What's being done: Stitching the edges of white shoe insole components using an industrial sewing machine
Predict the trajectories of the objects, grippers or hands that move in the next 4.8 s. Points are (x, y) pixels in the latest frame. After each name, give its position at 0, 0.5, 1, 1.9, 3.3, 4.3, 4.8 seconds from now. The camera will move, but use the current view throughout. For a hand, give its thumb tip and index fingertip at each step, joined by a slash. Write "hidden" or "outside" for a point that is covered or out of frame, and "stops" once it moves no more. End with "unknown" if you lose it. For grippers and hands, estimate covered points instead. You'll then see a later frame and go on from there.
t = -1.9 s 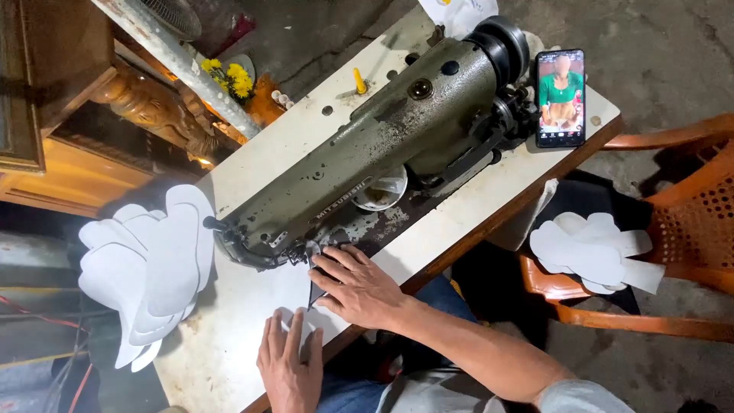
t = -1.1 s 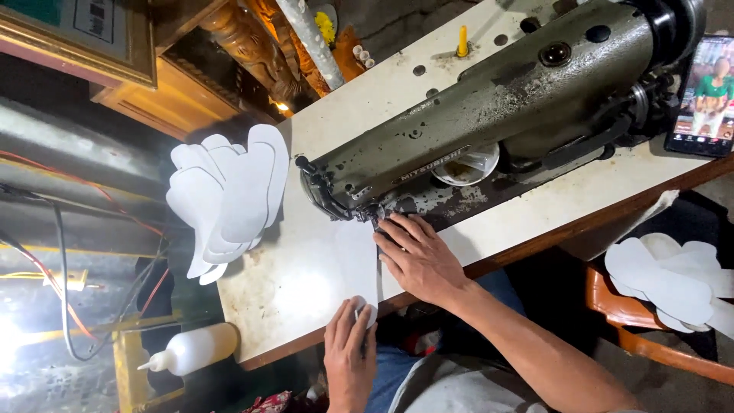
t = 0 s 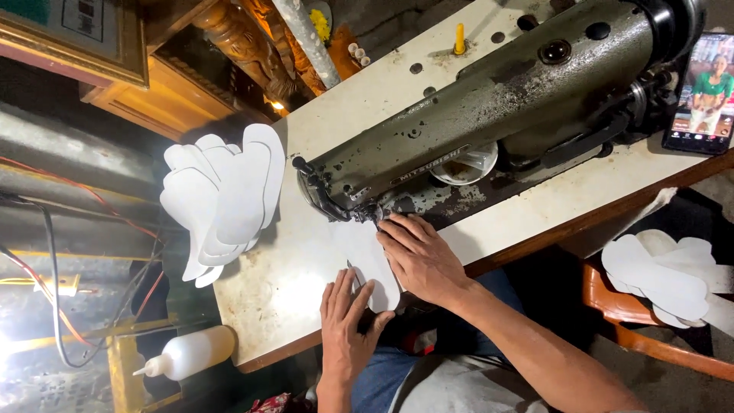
white shoe insole: (367, 255) (360, 250) (366, 246) (383, 224) (349, 230) (299, 226) (300, 217)
white shoe insole: (655, 276) (655, 276) (655, 276) (655, 276) (659, 275) (318, 361) (364, 352)
left hand: (392, 314)/(372, 283) (384, 307)/(368, 274) (382, 301)/(367, 269) (386, 288)/(375, 261) (366, 270)/(356, 251) (337, 271)/(334, 263) (338, 268)/(328, 251)
right hand: (387, 253)/(378, 235) (385, 253)/(376, 235) (388, 253)/(381, 237) (584, 273)/(581, 269) (673, 279)/(681, 277) (365, 398)/(361, 373) (380, 340)/(361, 331)

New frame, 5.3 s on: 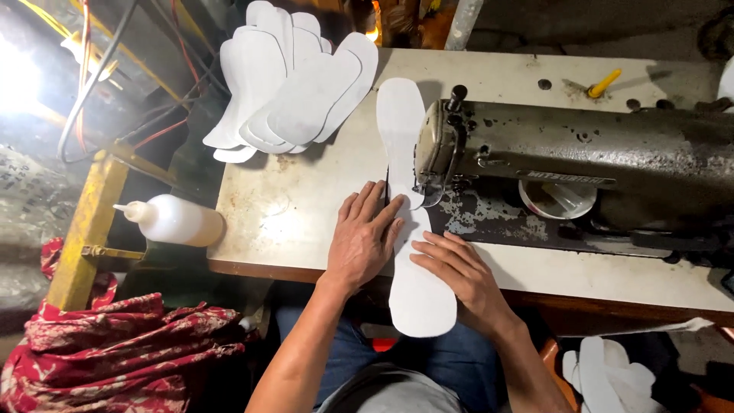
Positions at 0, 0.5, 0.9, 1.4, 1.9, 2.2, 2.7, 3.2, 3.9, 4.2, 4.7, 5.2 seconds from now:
white shoe insole: (401, 143) (402, 134) (404, 126) (394, 120) (389, 140) (366, 109) (345, 98) stops
white shoe insole: (420, 273) (435, 271) (422, 261) (400, 248) (425, 251) (452, 255) (455, 232) (452, 231) (460, 225) (461, 220) (464, 214) (469, 208)
left hand: (402, 220)/(402, 197) (406, 213)/(405, 194) (406, 210)/(406, 189) (402, 196)/(395, 173) (383, 186)/(367, 162) (358, 173)/(348, 148) (415, 294)/(415, 260) (417, 299)/(413, 258) (413, 285)/(411, 246) (413, 279)/(407, 241) (415, 269)/(408, 228) (415, 259)/(406, 222)
right hand: (423, 282)/(408, 260) (428, 277)/(416, 260) (429, 265)/(412, 252) (420, 253)/(402, 237) (435, 281)/(406, 237) (424, 283)/(414, 240) (436, 262)/(416, 234) (437, 248)/(437, 223) (436, 253)/(438, 222) (435, 253)/(437, 224) (435, 253)/(438, 227) (439, 255)/(440, 231)

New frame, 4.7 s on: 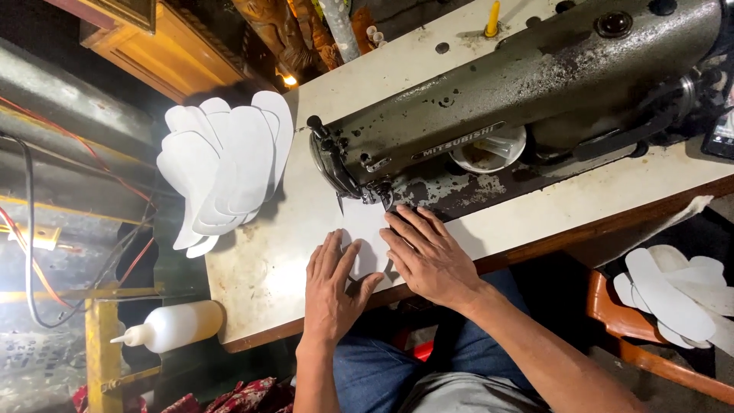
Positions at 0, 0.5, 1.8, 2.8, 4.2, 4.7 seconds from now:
white shoe insole: (365, 220) (363, 214) (359, 209) (347, 203) (305, 184) (306, 210)
left hand: (381, 276)/(358, 243) (378, 267)/(355, 238) (369, 242)/(354, 214) (374, 228)/(349, 197) (363, 223)/(347, 198) (363, 228)/(349, 206)
right hand: (389, 255)/(382, 231) (393, 255)/(384, 234) (381, 257)/(380, 230) (373, 256)/(376, 226) (372, 248)/(374, 219) (374, 246)/(374, 219)

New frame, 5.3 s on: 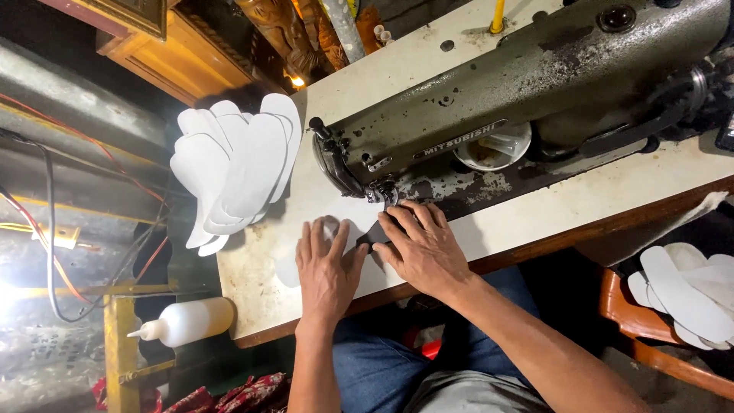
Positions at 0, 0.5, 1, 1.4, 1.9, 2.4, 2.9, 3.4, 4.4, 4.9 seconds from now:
white shoe insole: (330, 235) (345, 242) (363, 253) (371, 251) (373, 240) (370, 236) (371, 231) (372, 229) (368, 219) (369, 214)
left hand: (368, 247)/(347, 223) (356, 295)/(338, 275) (376, 318)/(376, 304) (393, 314)/(386, 300) (408, 305)/(380, 264) (399, 297)/(374, 257) (395, 288)/(372, 247) (393, 280)/(371, 243) (386, 263)/(366, 231) (383, 254)/(361, 223)
right hand: (379, 245)/(380, 219) (378, 245)/(381, 217) (388, 235)/(381, 220) stops

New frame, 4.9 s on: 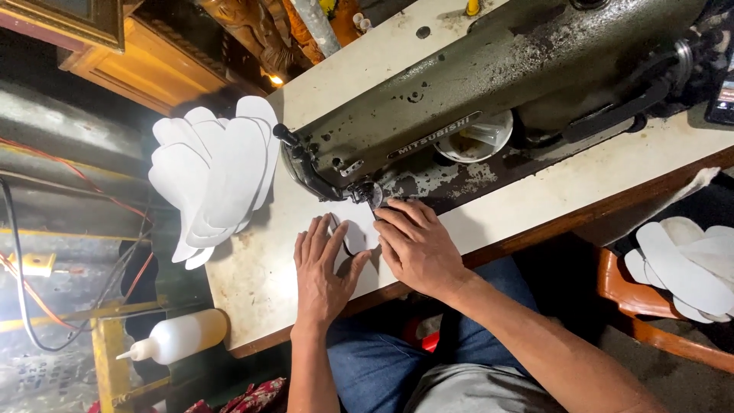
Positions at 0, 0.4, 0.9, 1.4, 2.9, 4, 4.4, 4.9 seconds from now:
white shoe insole: (353, 215) (354, 212) (350, 209) (346, 210) (293, 204) (324, 252) (346, 255) (355, 261)
left hand: (371, 254)/(347, 224) (370, 244)/(343, 210) (365, 236)/(344, 204) (358, 229)/(343, 198) (357, 238)/(339, 215) (362, 270)/(343, 250) (375, 317)/(348, 294) (380, 326)/(369, 309)
right hand: (378, 236)/(373, 226) (376, 237)/(374, 226) (372, 237)/(368, 225) (368, 243)/(366, 221) (360, 255)/(363, 220) (364, 254)/(365, 220) (368, 251)/(365, 223) (372, 244)/(368, 227)

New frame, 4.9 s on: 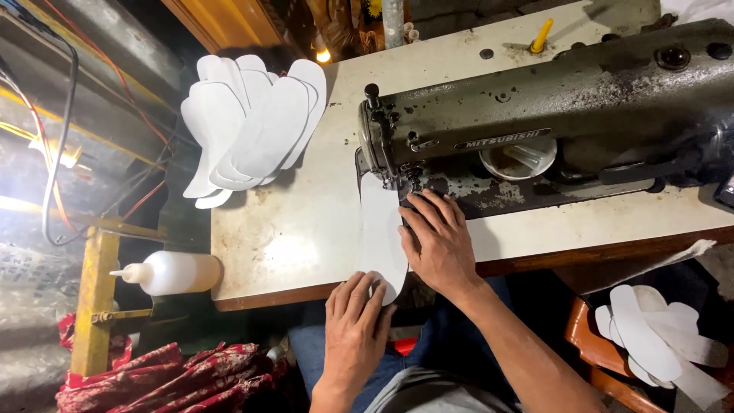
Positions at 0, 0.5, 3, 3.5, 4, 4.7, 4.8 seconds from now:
white shoe insole: (382, 237) (382, 230) hidden hidden (348, 203) (376, 193) (381, 192)
white shoe insole: (643, 335) (643, 335) (643, 335) (654, 345) (639, 347) (569, 325) (540, 332)
right hand: (402, 227)/(401, 210) (404, 227)/(401, 210) (601, 327)/(611, 318) (613, 308)/(636, 296) (619, 314)/(631, 307) (577, 320)/(581, 302) (554, 322)/(558, 314)

